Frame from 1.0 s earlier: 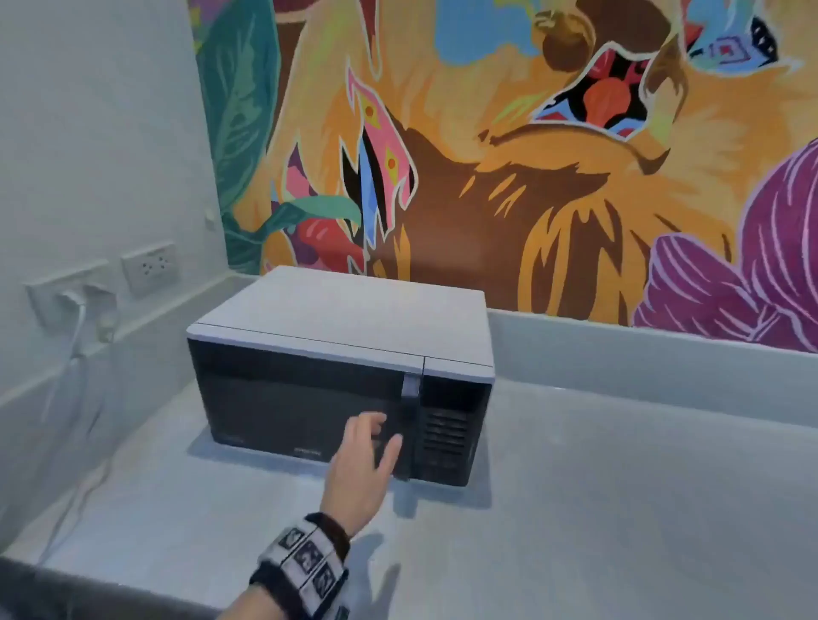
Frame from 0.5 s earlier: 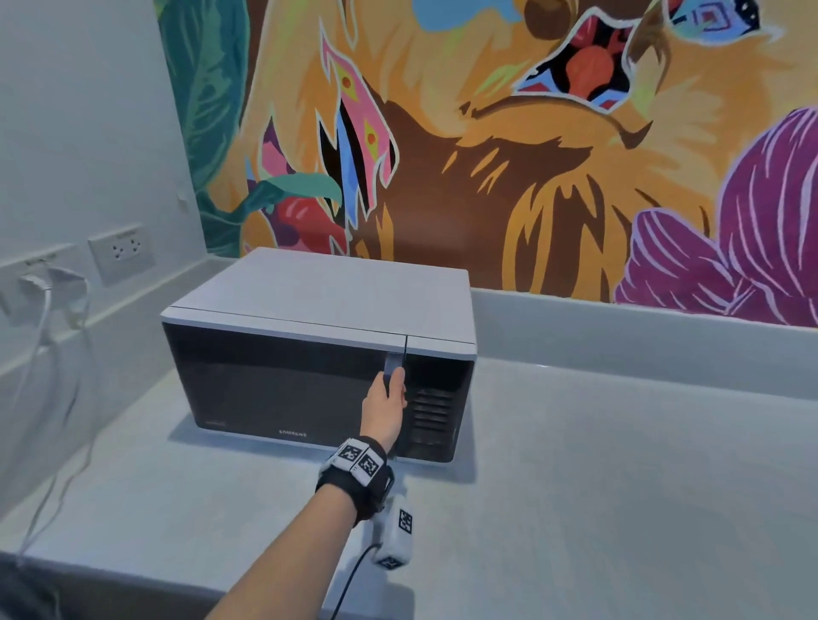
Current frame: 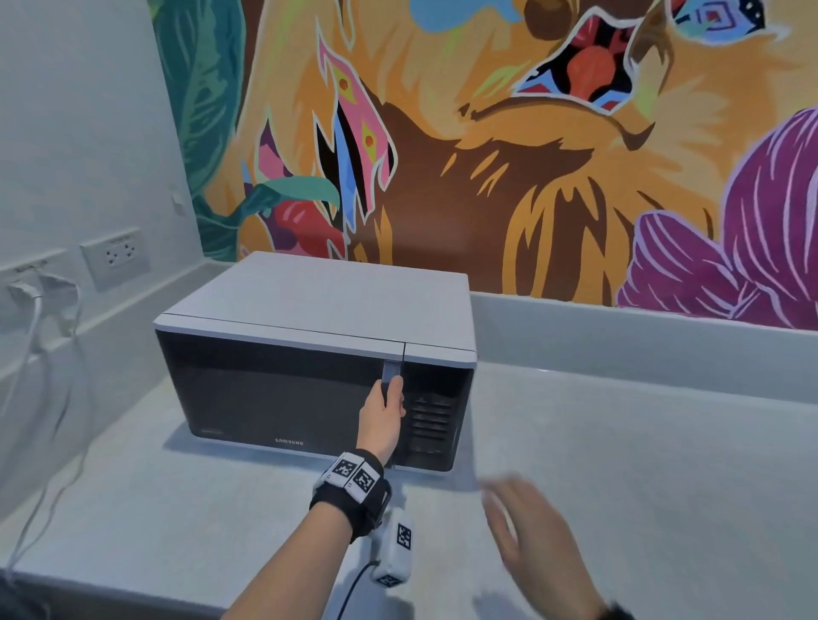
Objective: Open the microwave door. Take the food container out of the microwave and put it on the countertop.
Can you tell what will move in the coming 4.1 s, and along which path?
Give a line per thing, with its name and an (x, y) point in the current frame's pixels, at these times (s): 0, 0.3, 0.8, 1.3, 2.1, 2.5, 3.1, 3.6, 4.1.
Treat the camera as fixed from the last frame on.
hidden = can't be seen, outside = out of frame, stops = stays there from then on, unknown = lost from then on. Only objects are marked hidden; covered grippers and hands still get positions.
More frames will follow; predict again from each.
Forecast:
black microwave door: (283, 390) (282, 390) (280, 404) (264, 423) (67, 522) (91, 494) stops
round translucent food container: hidden hidden hidden hidden (315, 378) (315, 378) (309, 387) (361, 476) (533, 516)

